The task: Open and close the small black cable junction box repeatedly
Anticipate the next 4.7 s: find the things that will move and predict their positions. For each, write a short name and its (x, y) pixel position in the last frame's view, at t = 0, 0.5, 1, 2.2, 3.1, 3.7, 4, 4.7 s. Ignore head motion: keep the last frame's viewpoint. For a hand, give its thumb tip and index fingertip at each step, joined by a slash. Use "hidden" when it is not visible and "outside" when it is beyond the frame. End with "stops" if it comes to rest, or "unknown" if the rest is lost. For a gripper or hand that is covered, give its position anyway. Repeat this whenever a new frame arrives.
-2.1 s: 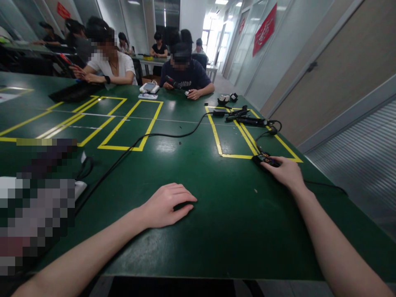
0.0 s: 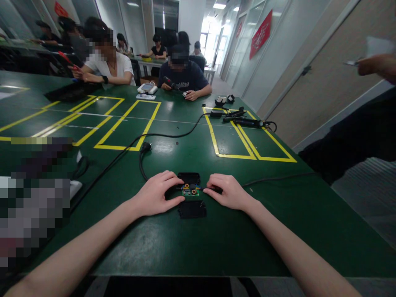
black plastic junction box lid: (189, 177) (189, 177) (189, 177) (189, 177) (189, 177) (189, 178) (191, 180) (192, 185)
left hand: (184, 197)/(184, 186) (181, 199)/(183, 184) (181, 189)/(181, 185) (180, 189)/(175, 195) (177, 186)/(180, 188) (177, 186)/(181, 182) (186, 200)/(186, 188) (183, 205)/(184, 191)
right hand: (204, 189)/(211, 193) (203, 188)/(206, 192) (203, 185)/(206, 191) (202, 190)/(206, 194) (206, 192)/(206, 197) (206, 191)/(199, 184) (204, 189)/(194, 184) (201, 189)/(194, 181)

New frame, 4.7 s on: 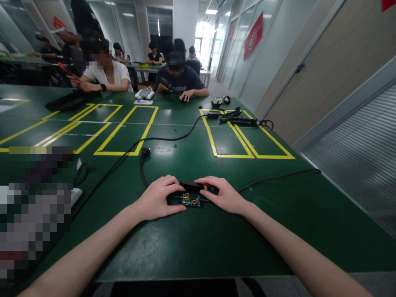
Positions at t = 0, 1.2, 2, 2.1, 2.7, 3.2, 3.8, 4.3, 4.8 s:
black plastic junction box lid: (191, 187) (192, 197) (191, 197) (192, 197) (192, 194) stops
left hand: (184, 208)/(184, 193) (183, 206)/(188, 196) (185, 207)/(185, 198) (185, 205)/(185, 197) (190, 202)/(189, 193) (190, 202)/(194, 186) (190, 202)/(198, 185) (189, 201)/(196, 186) (188, 199)/(195, 188)
right hand: (201, 191)/(193, 183) (200, 211)/(202, 201) (196, 215)/(196, 200) (196, 213)/(194, 197) (193, 205)/(190, 194) (192, 203)/(191, 193) (193, 201)/(193, 192) stops

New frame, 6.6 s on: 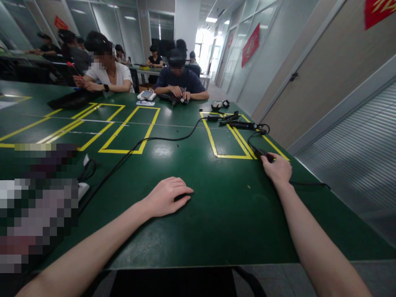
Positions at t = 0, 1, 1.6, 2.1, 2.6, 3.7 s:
small black junction box with circuit board and cable: (267, 157) (263, 156) (262, 160) (265, 158) (263, 159) (256, 161)

